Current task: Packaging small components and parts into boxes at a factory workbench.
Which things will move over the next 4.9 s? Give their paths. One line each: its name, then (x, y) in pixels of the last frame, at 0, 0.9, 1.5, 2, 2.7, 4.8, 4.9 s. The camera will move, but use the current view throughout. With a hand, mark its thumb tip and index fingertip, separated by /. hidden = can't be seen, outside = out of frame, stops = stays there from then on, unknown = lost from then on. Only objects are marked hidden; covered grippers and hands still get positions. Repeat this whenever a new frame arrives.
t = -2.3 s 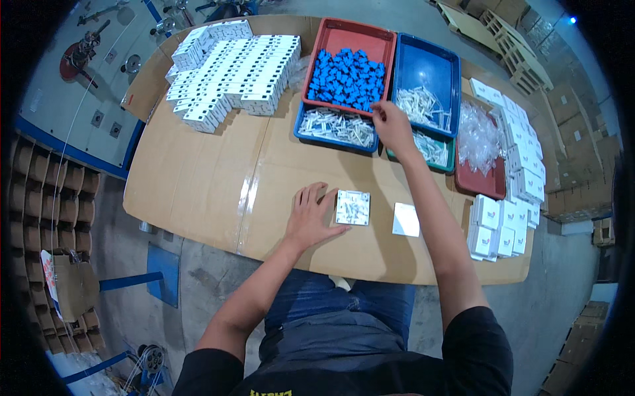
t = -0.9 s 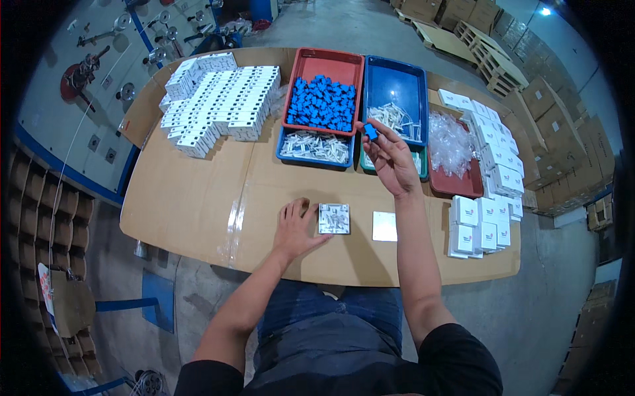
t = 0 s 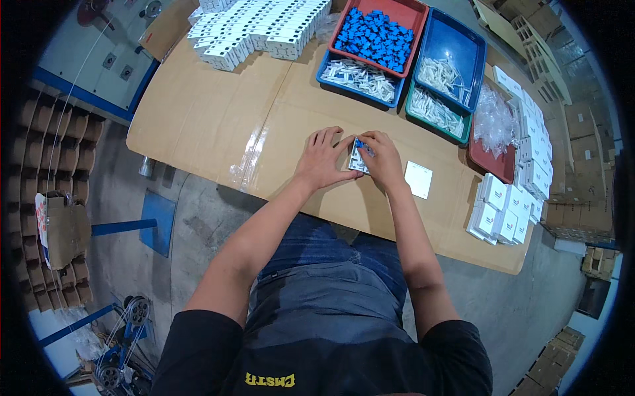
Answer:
small blue plastic connector: (358, 144) (356, 142) (353, 154) (372, 176) hidden hidden hidden
white square plastic box base: (359, 159) (367, 157) (347, 166) (359, 185) stops
white square plastic lid: (418, 180) (418, 180) (425, 183) (420, 184) (375, 196) (363, 196) (361, 199)
left hand: (359, 174)/(353, 136) (358, 173)/(349, 136) (329, 148)/(351, 144) (340, 157)/(371, 160) (347, 161)/(374, 172) (355, 198)/(355, 183) (355, 200)/(355, 186)
right hand: (363, 150)/(361, 140) (412, 178)/(430, 173) (418, 175)/(421, 167) (435, 174)/(415, 153) (355, 213)/(361, 179) (365, 206)/(370, 190) (363, 207)/(367, 192)

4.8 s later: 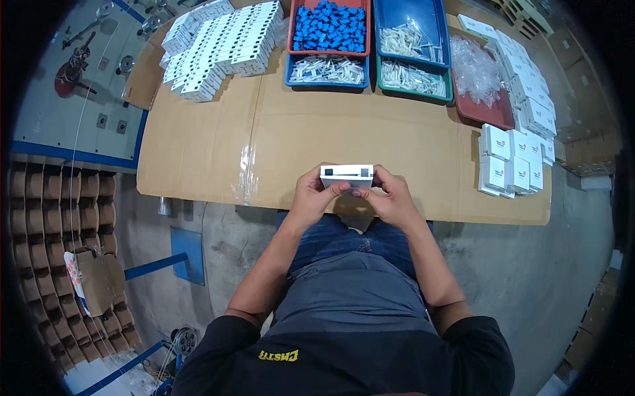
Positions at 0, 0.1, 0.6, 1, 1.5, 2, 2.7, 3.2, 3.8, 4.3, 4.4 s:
white square plastic box base: (346, 170) (346, 174) (355, 174) (359, 185) (339, 154) (360, 167) (257, 8) outside outside outside outside
white square plastic lid: (346, 181) (347, 184) (355, 184) (360, 195) (345, 171) (360, 176) (258, 12) outside (248, 0) (231, 1) (231, 1)
left hand: (346, 185)/(343, 171) (347, 187)/(345, 174) (350, 190)/(346, 169) (350, 198)/(347, 175) (338, 164)/(337, 154) (290, 151)/(288, 143) (233, 147)/(222, 141) stops
right hand: (358, 191)/(359, 174) (357, 192)/(357, 176) (361, 193)/(365, 168) (365, 199)/(372, 176) (354, 179)/(373, 150) (370, 174)/(371, 165) (274, 9)/(277, 1) outside outside (269, 21)/(276, 20) (277, 27)/(283, 26)

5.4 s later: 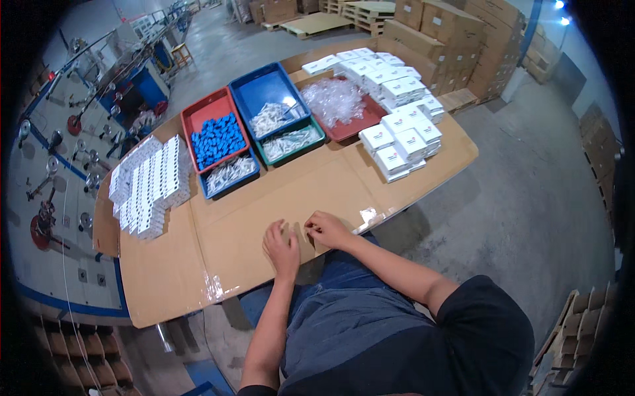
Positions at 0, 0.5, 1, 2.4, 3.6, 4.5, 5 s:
white plastic box with logo lid: hidden hidden hidden (388, 45) (407, 76) (356, 151) (298, 199)
left hand: (288, 231)/(278, 222) (297, 237)/(290, 227) (304, 240)/(294, 230) (307, 249)/(298, 237) (306, 242)/(298, 230) (302, 241)/(293, 230) (286, 209)/(275, 195)
right hand: (309, 230)/(308, 226) (312, 219)/(311, 218) (343, 142)/(341, 140) (392, 50)/(391, 42) (401, 80)/(412, 70) (356, 128)/(334, 144) (305, 191)/(295, 202)

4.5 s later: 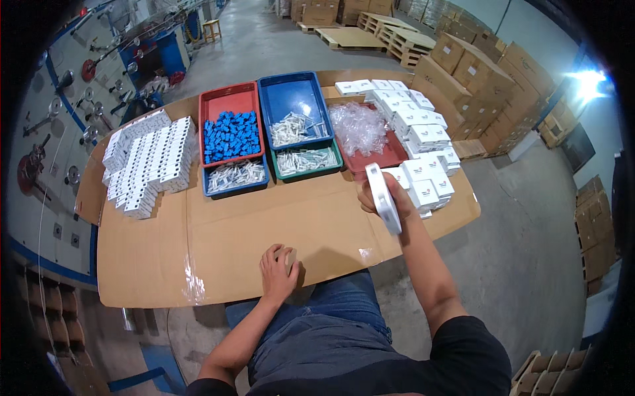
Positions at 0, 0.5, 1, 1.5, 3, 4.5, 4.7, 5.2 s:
white plastic box with logo lid: (383, 199) (306, 225) (278, 241) (279, 240) (274, 244) (281, 245) stops
left hand: (296, 264)/(289, 250) (294, 234)/(283, 215) (260, 232)/(281, 230) (271, 234)/(288, 230) (268, 239)/(283, 237) (256, 236)/(278, 233) (268, 236)/(292, 236) (269, 240)/(290, 235)
right hand: (390, 177)/(362, 185) (316, 219)/(302, 227) (286, 256)/(286, 218) (281, 259)/(278, 222) (285, 261)/(274, 227) (279, 256)/(272, 228) (279, 260)/(272, 233) (280, 257)/(275, 228)

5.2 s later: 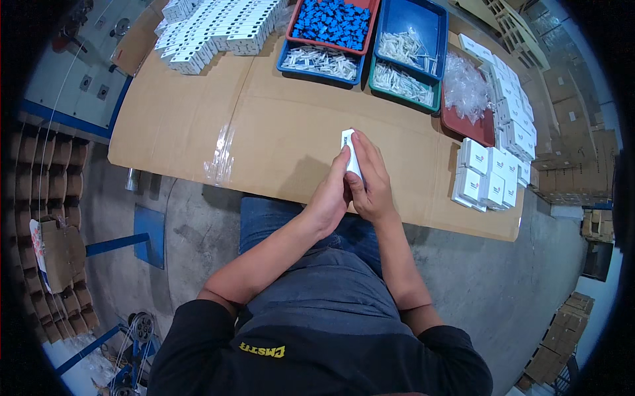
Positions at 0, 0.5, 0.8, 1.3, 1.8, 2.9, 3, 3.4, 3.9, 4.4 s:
white plastic box with logo lid: (351, 155) (352, 155) (351, 155) (352, 158) (347, 164) (343, 166) (343, 165) (332, 155) (337, 156) (340, 157)
left hand: (342, 147)/(363, 153) (348, 151)/(363, 158) (348, 151)/(363, 157) (354, 157)/(343, 147) (355, 171)/(339, 132) (353, 186)/(335, 139) (352, 186)/(335, 140) (326, 151)/(330, 140) (328, 150)/(343, 156) (331, 152)/(352, 160)
right hand: (345, 172)/(354, 138) (353, 172)/(357, 139) (354, 172)/(357, 139) (369, 153)/(353, 138) (350, 156)/(348, 138) (350, 163)/(343, 142) (351, 163)/(343, 141) (346, 166)/(352, 134) (336, 178)/(342, 143) (339, 172)/(346, 140)

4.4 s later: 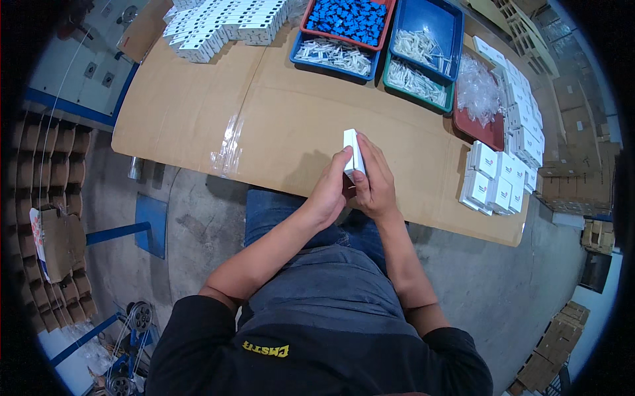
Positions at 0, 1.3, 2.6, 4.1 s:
white plastic box with logo lid: (353, 153) (353, 167) (349, 165) (348, 165)
left hand: (344, 148)/(364, 157) (355, 177)/(350, 137) (360, 193)/(352, 143) (345, 166)/(350, 154)
right hand: (352, 169)/(360, 137) (361, 187)/(356, 144) (353, 180)/(355, 143) (352, 195)/(361, 141)

